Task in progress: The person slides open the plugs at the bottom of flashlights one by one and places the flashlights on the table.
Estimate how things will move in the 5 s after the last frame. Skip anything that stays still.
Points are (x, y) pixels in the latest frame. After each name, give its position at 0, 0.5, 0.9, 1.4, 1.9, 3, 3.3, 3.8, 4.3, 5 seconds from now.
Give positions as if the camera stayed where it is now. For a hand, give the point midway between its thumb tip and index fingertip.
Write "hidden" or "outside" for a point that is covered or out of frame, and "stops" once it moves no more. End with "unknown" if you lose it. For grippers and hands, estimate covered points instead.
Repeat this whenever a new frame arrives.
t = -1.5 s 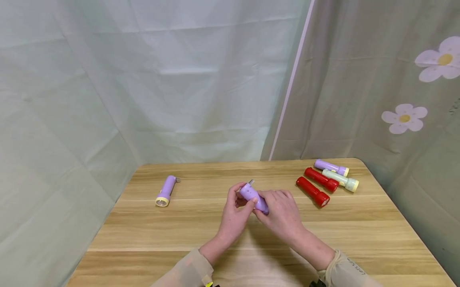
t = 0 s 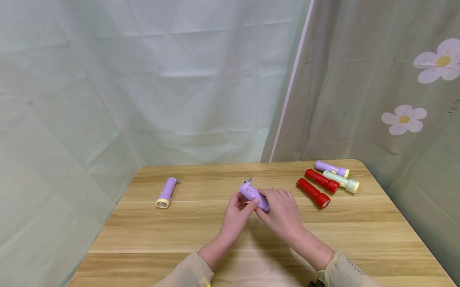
purple flashlight with yellow rim: (255, 196) (254, 196) (251, 196) (238, 199) (218, 203) (189, 191) (188, 190) stops
left hand: (246, 197) (248, 197) (245, 197) (230, 195) (210, 198) (181, 186) (178, 185) (178, 189) (178, 183) (211, 180)
right hand: (249, 199) (247, 199) (245, 201) (251, 204) (270, 213) (302, 211) (303, 211) (303, 212) (305, 210) (315, 199)

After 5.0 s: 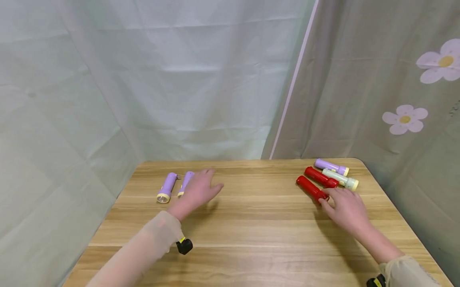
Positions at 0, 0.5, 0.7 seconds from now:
left hand: (212, 177) (241, 203) (251, 214)
right hand: (315, 197) (315, 190) (313, 188)

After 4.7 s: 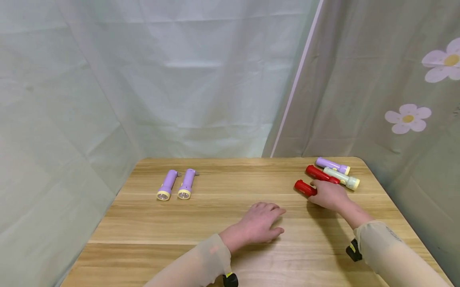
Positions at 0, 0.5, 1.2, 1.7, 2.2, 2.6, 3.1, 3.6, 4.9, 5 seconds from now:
red flashlight: (308, 190) (307, 190) (306, 187) (299, 188) (293, 192) (290, 194) (288, 195) (285, 191) (274, 193) (274, 193)
left hand: (278, 221) (276, 220) (265, 209) (258, 202) (254, 200) (255, 198) (256, 195) (257, 191) (259, 185) (259, 184)
right hand: (303, 194) (304, 196) (300, 190) (291, 191) (284, 193) (284, 196) (277, 198) (274, 194) (262, 197) (262, 196)

